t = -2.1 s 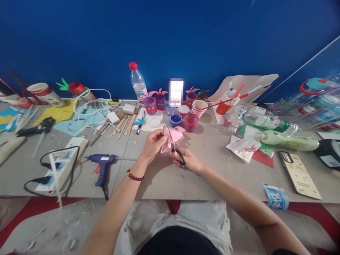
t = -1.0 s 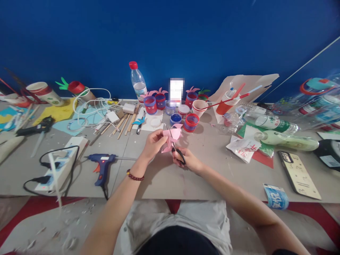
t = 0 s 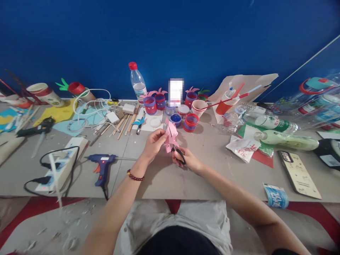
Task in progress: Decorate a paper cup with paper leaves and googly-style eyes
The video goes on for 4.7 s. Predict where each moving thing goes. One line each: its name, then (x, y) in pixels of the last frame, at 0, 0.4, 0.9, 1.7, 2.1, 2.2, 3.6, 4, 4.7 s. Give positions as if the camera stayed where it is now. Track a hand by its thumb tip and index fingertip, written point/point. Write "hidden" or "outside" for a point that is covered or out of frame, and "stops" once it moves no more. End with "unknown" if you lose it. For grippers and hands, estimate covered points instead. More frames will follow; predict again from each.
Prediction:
left hand: (169, 134)/(167, 140) (170, 137)/(169, 140) (171, 137)/(169, 140) (171, 141)/(171, 142) (171, 142)/(171, 143) (171, 141)/(171, 143) (171, 139)/(170, 141) (168, 136)/(169, 140) (167, 136)/(168, 140)

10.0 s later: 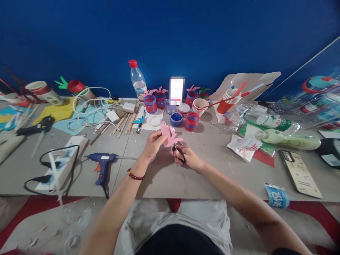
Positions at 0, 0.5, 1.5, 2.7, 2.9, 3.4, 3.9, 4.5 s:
left hand: (167, 135)/(168, 140) (166, 134)/(165, 139) (164, 133)/(164, 139) (165, 134)/(165, 140) (165, 134)/(164, 139) (165, 134)/(164, 139) (164, 133)/(163, 140) (162, 131)/(158, 138)

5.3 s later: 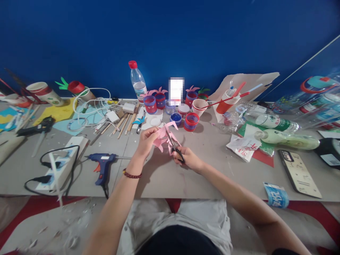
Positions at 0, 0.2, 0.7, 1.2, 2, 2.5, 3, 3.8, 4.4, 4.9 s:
pink paper sheet: (163, 136) (163, 136) (163, 136) (163, 138) (166, 140) (170, 143) (170, 140) (165, 135) stops
black-handled scissors: (174, 147) (174, 147) (174, 147) (176, 148) (184, 141) (187, 139) (186, 139) (177, 146) stops
left hand: (160, 133)/(156, 141) (160, 133)/(156, 140) (160, 133)/(157, 140) (158, 130)/(154, 137) (161, 130)/(160, 132) (169, 142)/(169, 144) unknown
right hand: (171, 152)/(173, 156) (171, 152)/(173, 156) (171, 152)/(173, 156) (172, 152)/(176, 156) (175, 148)/(180, 147) (177, 145)/(182, 143) (175, 146)/(181, 144) (173, 153)/(175, 152) stops

